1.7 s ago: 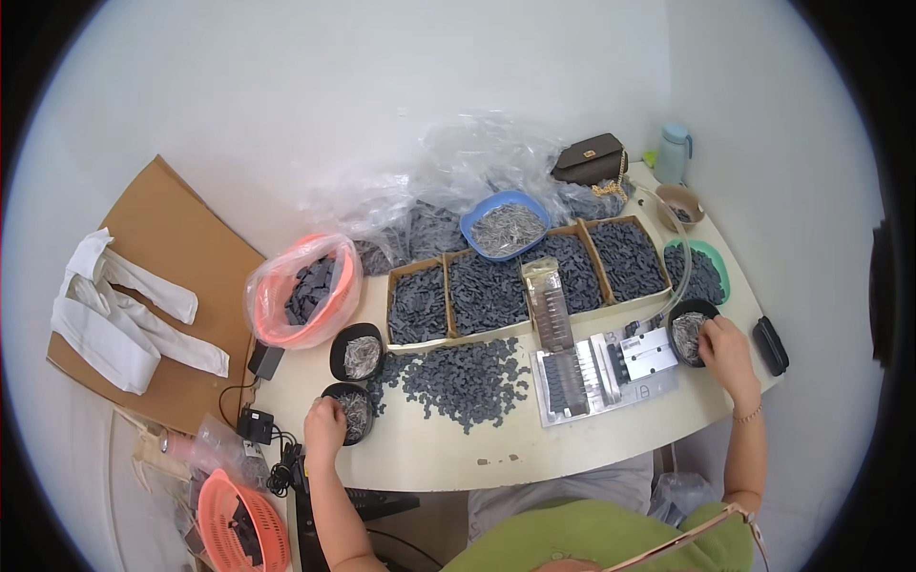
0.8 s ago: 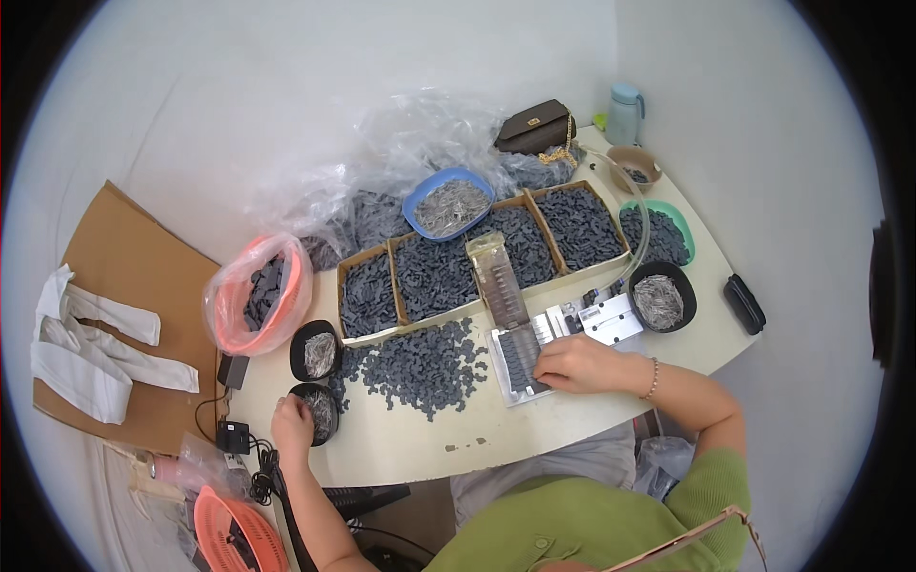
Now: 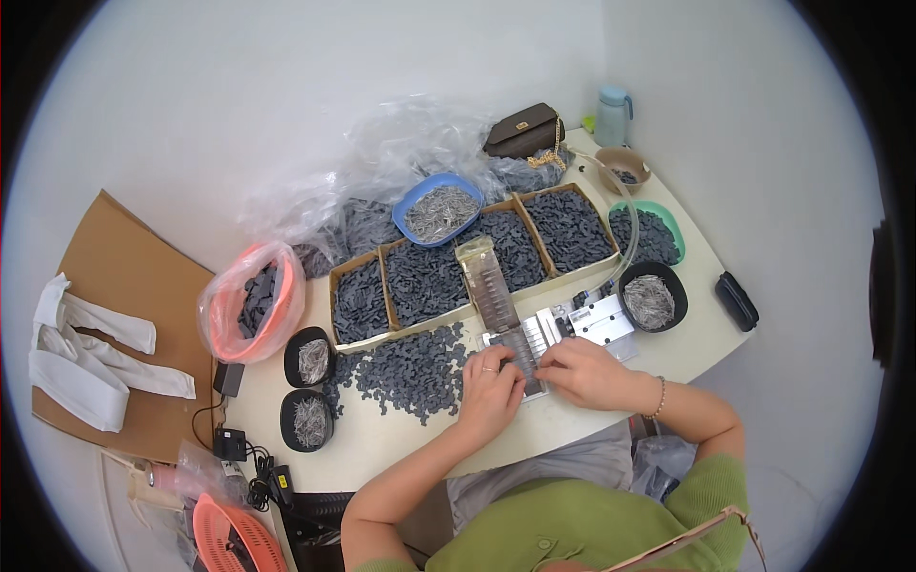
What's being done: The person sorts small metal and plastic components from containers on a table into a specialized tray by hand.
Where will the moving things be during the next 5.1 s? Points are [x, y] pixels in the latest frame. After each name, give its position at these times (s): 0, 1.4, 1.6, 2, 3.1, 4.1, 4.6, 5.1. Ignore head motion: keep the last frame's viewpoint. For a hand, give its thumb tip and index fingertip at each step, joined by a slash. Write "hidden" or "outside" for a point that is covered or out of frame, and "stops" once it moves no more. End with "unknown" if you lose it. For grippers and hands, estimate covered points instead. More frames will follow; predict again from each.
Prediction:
left hand: [520, 384]/[518, 377] [342, 351]/[339, 353] [438, 374]/[435, 372] [518, 378]/[518, 370] [524, 388]/[503, 343] [536, 412]/[516, 359] [527, 397]/[507, 351] [521, 405]/[509, 357]
right hand: [556, 384]/[541, 376] [455, 225]/[455, 221] [446, 225]/[447, 223] [463, 209]/[464, 207] [527, 355]/[518, 340] [544, 363]/[524, 346] [545, 367]/[525, 349] [552, 377]/[532, 366]

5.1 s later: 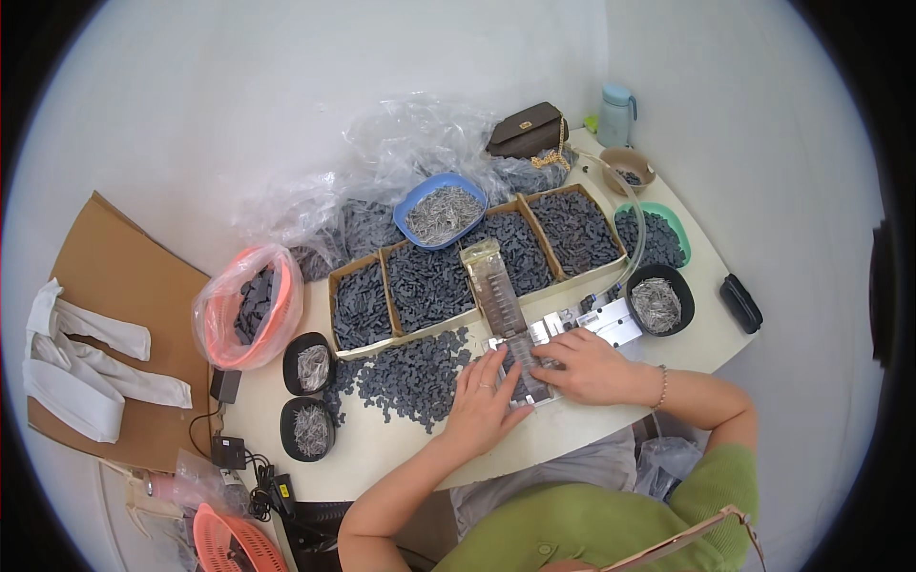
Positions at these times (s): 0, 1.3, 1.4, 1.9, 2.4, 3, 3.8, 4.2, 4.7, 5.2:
hinged metal jig lid: [494, 287] [524, 363] [524, 365] [493, 288] stops
gray plastic link strip: [521, 369] hidden hidden [516, 368] [277, 279] hidden hidden hidden hidden hidden
left hand: [527, 410]/[515, 362] [476, 393]/[472, 364] [486, 402]/[484, 375] [514, 400]/[514, 389] [297, 278]/[295, 273] [379, 301]/[375, 297] [491, 403]/[499, 391] [449, 289]/[450, 278] [498, 362]/[499, 354] [506, 406]/[514, 396]
right hand: [558, 382]/[538, 371] [547, 429]/[529, 418] [544, 411]/[531, 405] [527, 244]/[515, 229] [560, 243]/[557, 238] [553, 336]/[545, 327] [540, 403]/[523, 388] [544, 387]/[524, 378] [529, 259]/[527, 257] [531, 378]/[523, 368]

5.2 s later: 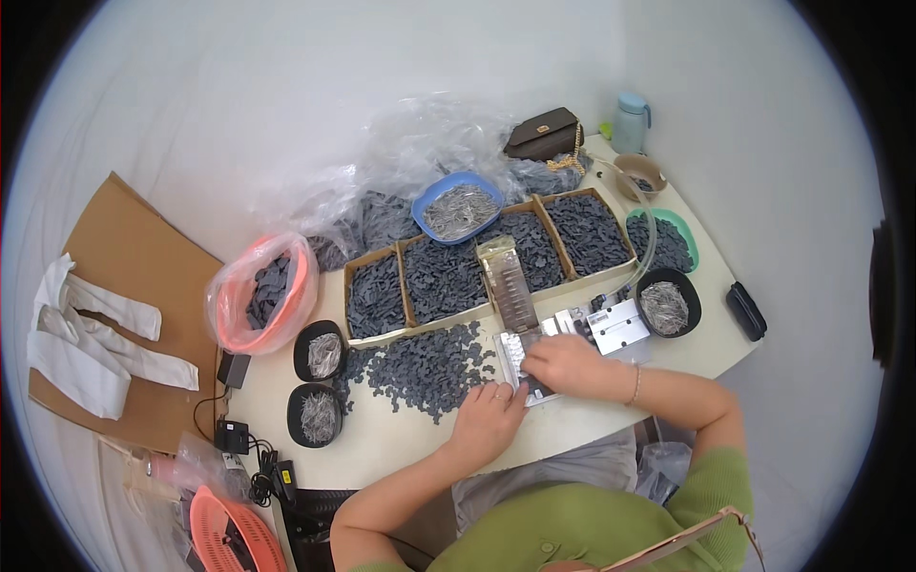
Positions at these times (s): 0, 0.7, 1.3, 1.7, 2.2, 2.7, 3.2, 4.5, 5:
left hand: [513, 402]/[521, 392] [459, 361]/[460, 355] [455, 357]/[461, 350] [506, 359]/[505, 354] [520, 393]/[526, 370] [445, 364]/[444, 354] [461, 358]/[462, 353] [449, 354]/[448, 347] [482, 350]/[485, 343]
right hand: [539, 375]/[531, 364] [488, 346]/[485, 342] [530, 377]/[525, 366] [542, 374]/[525, 367] [515, 340]/[502, 336] [478, 347]/[468, 337] [527, 356]/[521, 350] [665, 248]/[662, 241] [612, 278]/[604, 269]

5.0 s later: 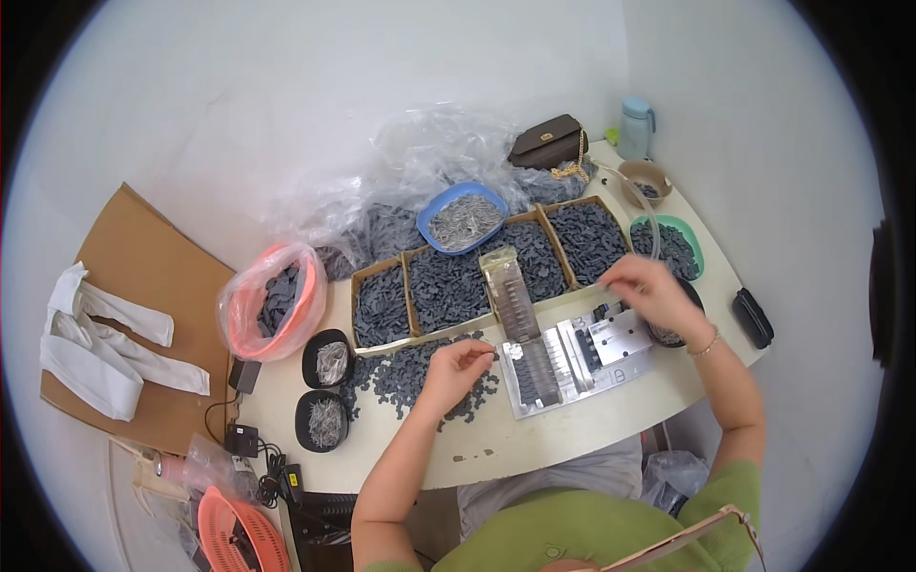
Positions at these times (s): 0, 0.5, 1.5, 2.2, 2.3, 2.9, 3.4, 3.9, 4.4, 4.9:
left hand: [488, 358]/[491, 351] [503, 356]/[510, 347] [503, 384]/[502, 369] [317, 416]/[314, 420] [311, 412]/[308, 415] [535, 408]/[545, 391] [546, 414]/[527, 358] [366, 357]/[350, 339] [339, 363]/[337, 361] [452, 376]/[450, 374]
right hand: [618, 287]/[609, 278] [549, 353]/[533, 339] [531, 357]/[526, 349] [581, 337]/[577, 325] [630, 312]/[627, 302] [673, 317]/[675, 315] [571, 379]/[571, 374] [571, 403]/[564, 388] [483, 235]/[482, 230] [472, 237]/[470, 231]

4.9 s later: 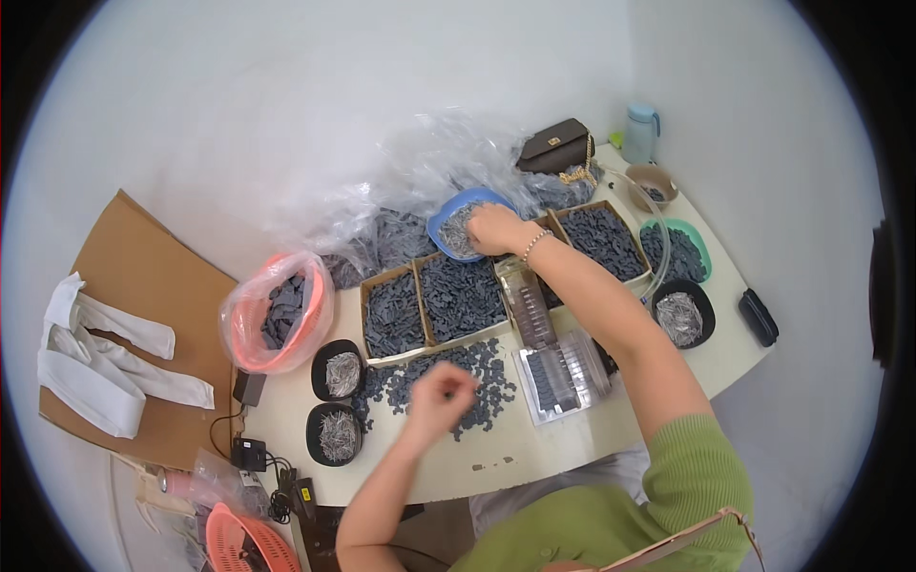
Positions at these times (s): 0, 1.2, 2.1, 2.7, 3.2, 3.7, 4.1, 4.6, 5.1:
hinged metal jig lid: [525, 303] [525, 303] [525, 303] [525, 303] [525, 303] [525, 302] [555, 373] [551, 375] [532, 306]
left hand: [466, 384]/[464, 383] [556, 400]/[540, 356] [563, 407]/[547, 360] [549, 430]/[534, 384] [557, 441]/[544, 395] [537, 411]/[521, 365] [508, 418]/[493, 380] [506, 426]/[496, 391] [546, 412]/[544, 390]
right hand: [480, 243]/[478, 237] [561, 367]/[555, 353] [568, 373]/[554, 349] [581, 399]/[568, 380] [557, 383]/[557, 371] [503, 235]/[507, 225] [572, 409]/[564, 403] [572, 435]/[563, 426] [534, 274]/[531, 260]

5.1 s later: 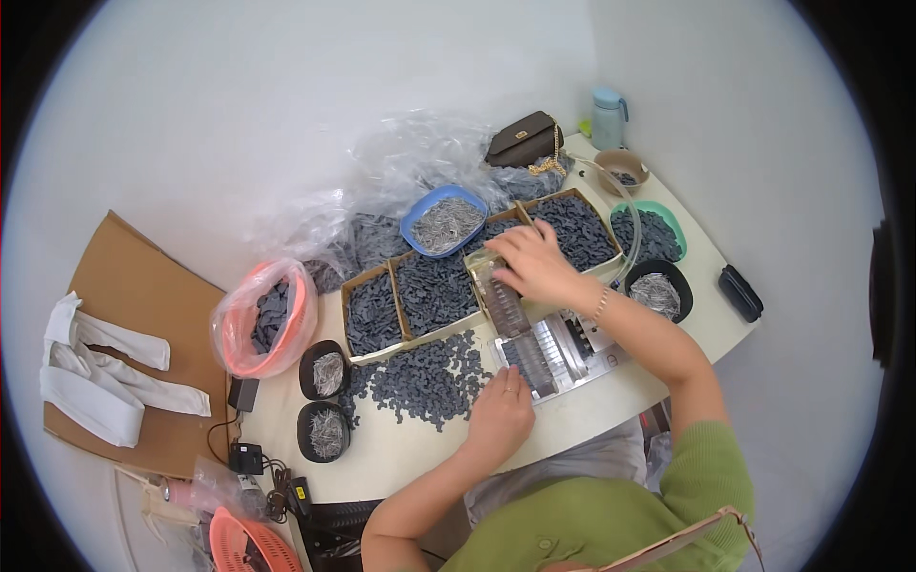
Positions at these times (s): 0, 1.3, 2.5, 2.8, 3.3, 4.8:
gray plastic link strip: [522, 366] [419, 327] hidden hidden hidden hidden
left hand: [524, 400]/[520, 379] [391, 336]/[387, 328] [366, 317]/[361, 309] [462, 358]/[460, 350] [526, 400]/[523, 396] [524, 413]/[530, 387]
right hand: [499, 265]/[495, 252] [779, 532]/[766, 510] [574, 233]/[567, 227] [549, 292]/[537, 279] [533, 383]/[533, 377] [524, 334]/[523, 330]

